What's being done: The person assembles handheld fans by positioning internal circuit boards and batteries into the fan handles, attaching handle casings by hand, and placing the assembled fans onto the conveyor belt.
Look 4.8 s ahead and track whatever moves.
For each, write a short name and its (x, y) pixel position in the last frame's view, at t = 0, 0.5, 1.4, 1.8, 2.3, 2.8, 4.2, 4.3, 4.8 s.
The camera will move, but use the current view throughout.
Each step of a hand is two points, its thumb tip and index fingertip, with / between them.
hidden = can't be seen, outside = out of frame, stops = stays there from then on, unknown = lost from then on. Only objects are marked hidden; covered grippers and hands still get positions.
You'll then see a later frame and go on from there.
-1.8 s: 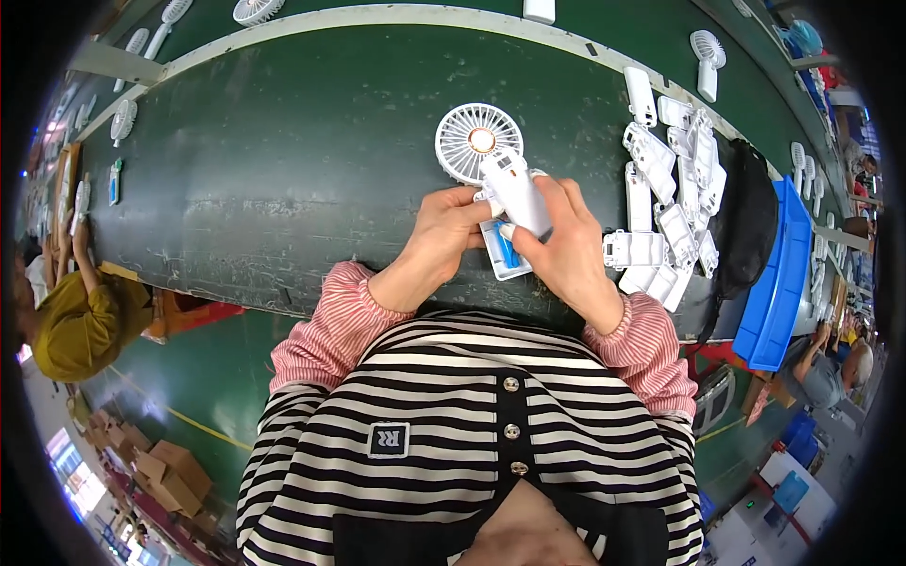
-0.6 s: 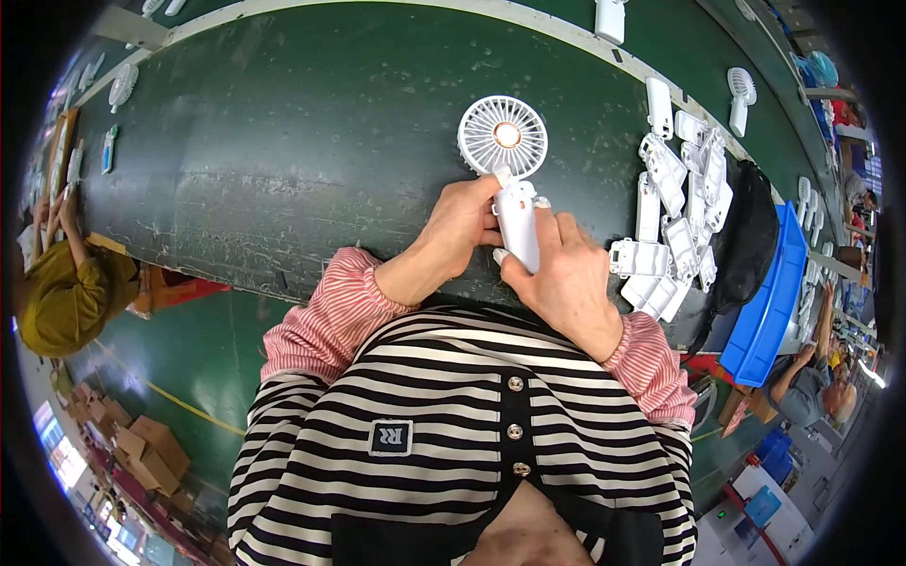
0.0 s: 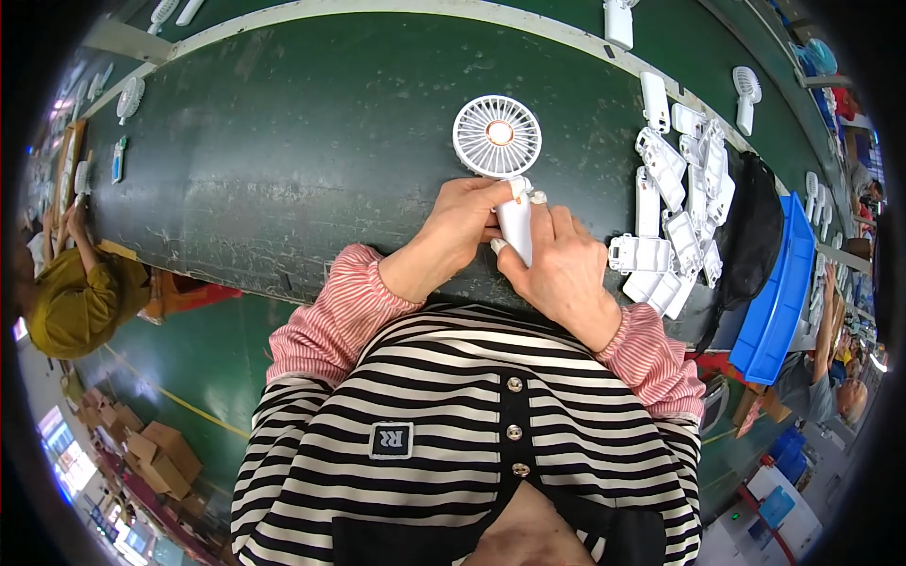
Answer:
white handheld fan: (504, 170) (501, 158) (494, 149) (457, 27) outside (655, 27) stops
white handle cover: (515, 224) (525, 218) (515, 208) (455, 79) outside (647, 33) stops
white handheld fan: outside outside outside outside outside outside (623, 200) (614, 190) (595, 162)
left hand: (513, 183)/(521, 190) (513, 178)/(527, 175) (514, 188)/(521, 157) (463, 57)/(468, 44) outside outside (529, 198)/(540, 139) (542, 218)/(559, 185) (520, 249)/(522, 235)
right hand: (512, 249)/(538, 208) (513, 223)/(516, 207) (506, 212)/(504, 192) (486, 128)/(485, 118) unknown

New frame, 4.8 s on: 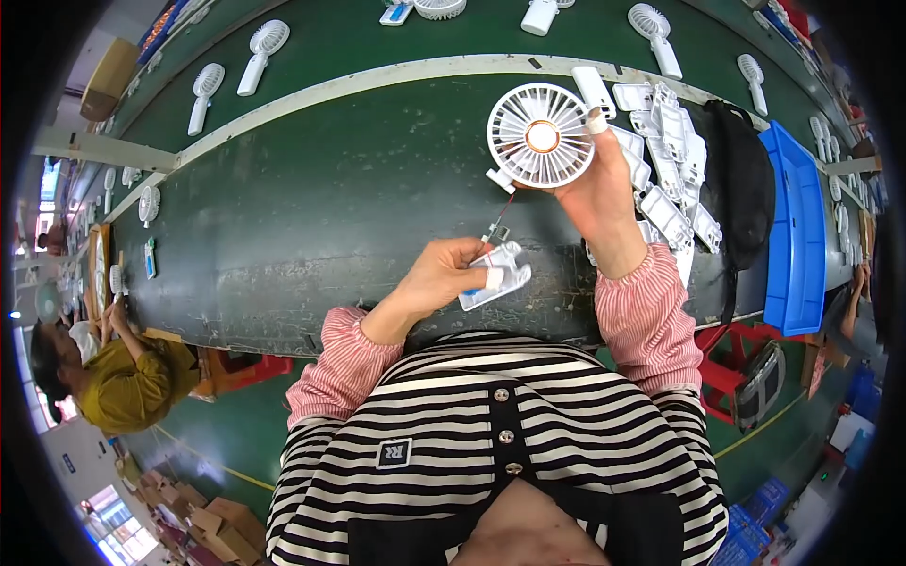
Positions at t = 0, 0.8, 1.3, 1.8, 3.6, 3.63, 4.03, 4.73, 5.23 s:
white handheld fan: (527, 173) (496, 202) (487, 203) (486, 201) (477, 218) (478, 218) (474, 206) (472, 204) (471, 214)
left hand: (496, 272)/(499, 259) (482, 234)/(489, 222) (470, 237)/(496, 224) (471, 233)/(495, 223) (437, 211)/(459, 217) (436, 211)/(458, 215) (434, 204)/(458, 197) (454, 206)/(472, 203) (453, 208)/(484, 206)
right hand: (594, 118)/(552, 107) (525, 162)/(517, 142) (507, 166)/(498, 144) (503, 163)/(496, 137) (462, 248)/(472, 235) (463, 249)/(472, 236) (465, 248)/(472, 241) (496, 231)/(493, 224) (508, 225)/(498, 216)

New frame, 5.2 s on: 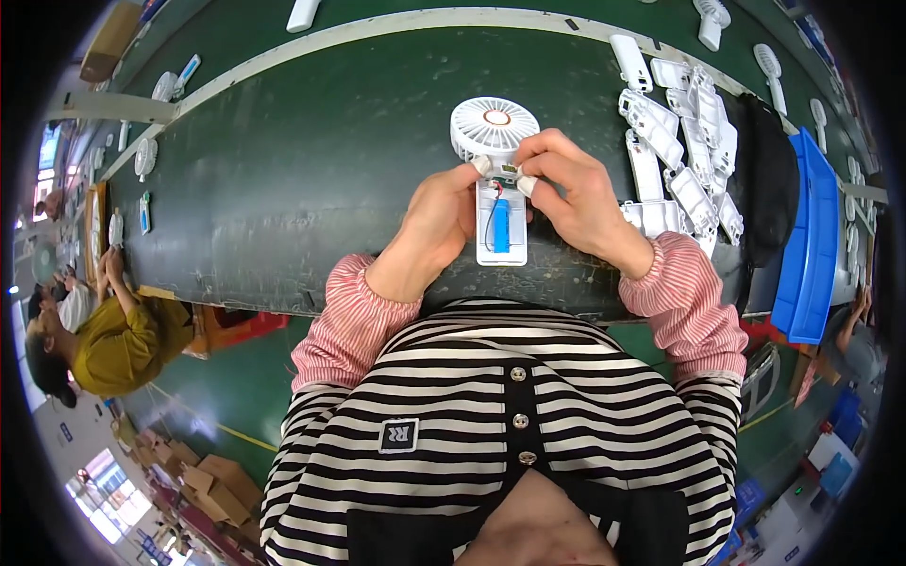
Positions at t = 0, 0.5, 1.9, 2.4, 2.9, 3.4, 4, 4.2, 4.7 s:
white handheld fan: (498, 170) (499, 168) (503, 172) (506, 175) (472, 147) (471, 152) (468, 147) (475, 149) (474, 172)
left hand: (476, 161)/(510, 163) (481, 161)/(512, 163) (506, 198)/(515, 199) (503, 198)/(513, 197) (488, 173)/(495, 163) (490, 177)/(495, 165) (481, 171)/(489, 161) (488, 174)/(496, 168) (482, 191)/(490, 187)
right hand: (537, 185)/(527, 175) (533, 179)/(525, 172) (528, 209)/(525, 195) (531, 208)/(529, 204) (487, 217)/(523, 155) (499, 214)/(511, 174) (523, 207)/(524, 163) (531, 213)/(519, 173) (603, 172)/(605, 133)

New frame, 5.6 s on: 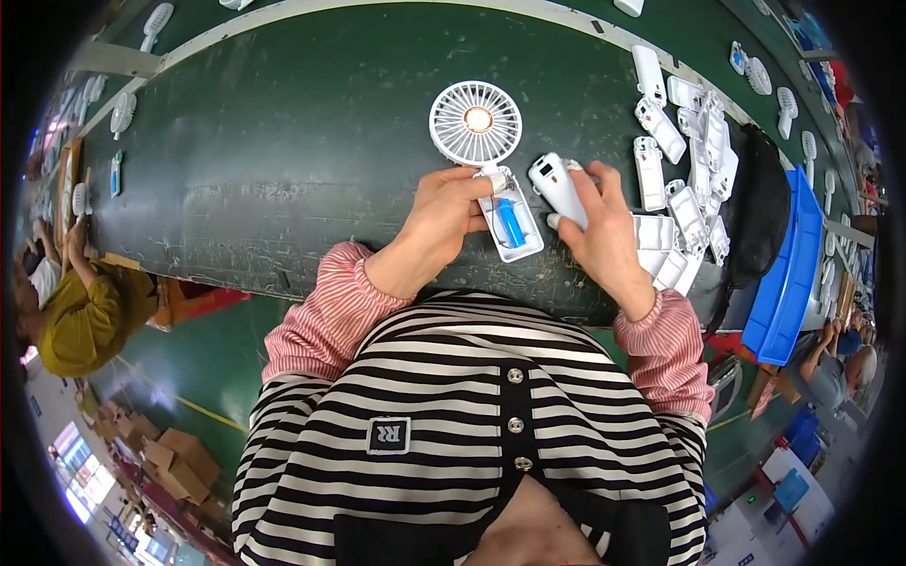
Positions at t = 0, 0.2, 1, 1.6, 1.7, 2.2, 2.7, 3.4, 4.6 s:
white handheld fan: (488, 160) (487, 161) (486, 156) (486, 157) (486, 157) (488, 151) (493, 150) outside (780, 42)
white handle cover: (559, 191) (561, 195) (498, 203) (500, 208) (500, 208) (514, 211) (519, 212) outside (807, 84)
left hand: (495, 180)/(503, 177) (496, 180)/(504, 179) (470, 151)/(504, 166) (497, 164)/(507, 174) (500, 168)/(509, 173) (497, 165)/(511, 166) (504, 177)/(518, 167) outside outside
right hand: (570, 219)/(575, 170) (571, 228)/(578, 178) (504, 232)/(528, 185) (507, 232)/(524, 181) (506, 232)/(522, 181) (507, 220)/(524, 200) (503, 216)/(498, 203) (479, 156)/(488, 137) (504, 129)/(490, 108)

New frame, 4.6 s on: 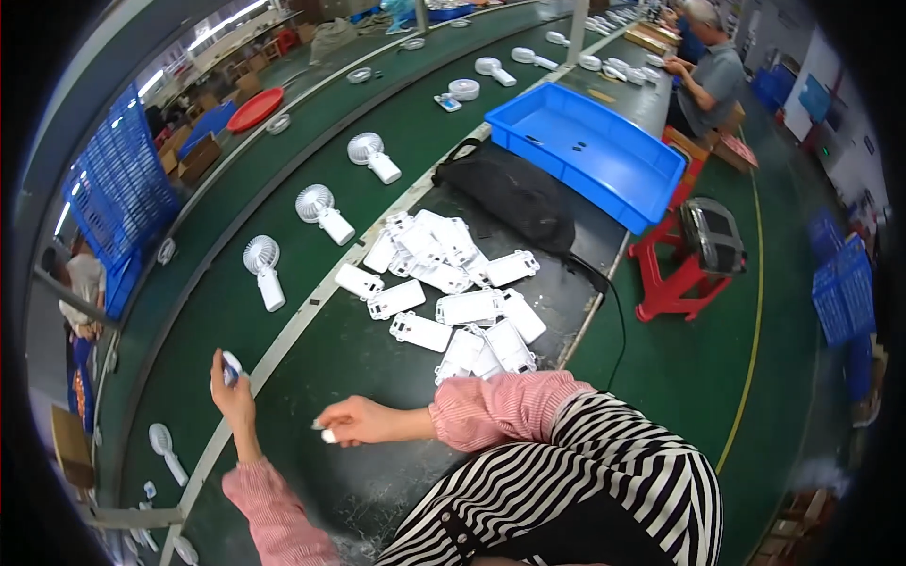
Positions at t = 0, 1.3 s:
white fan with open handle: (231, 368) (334, 456)
left hand: (242, 374)/(221, 346) (345, 485)/(303, 476)
right hand: (327, 435)/(318, 428) (560, 526)/outside

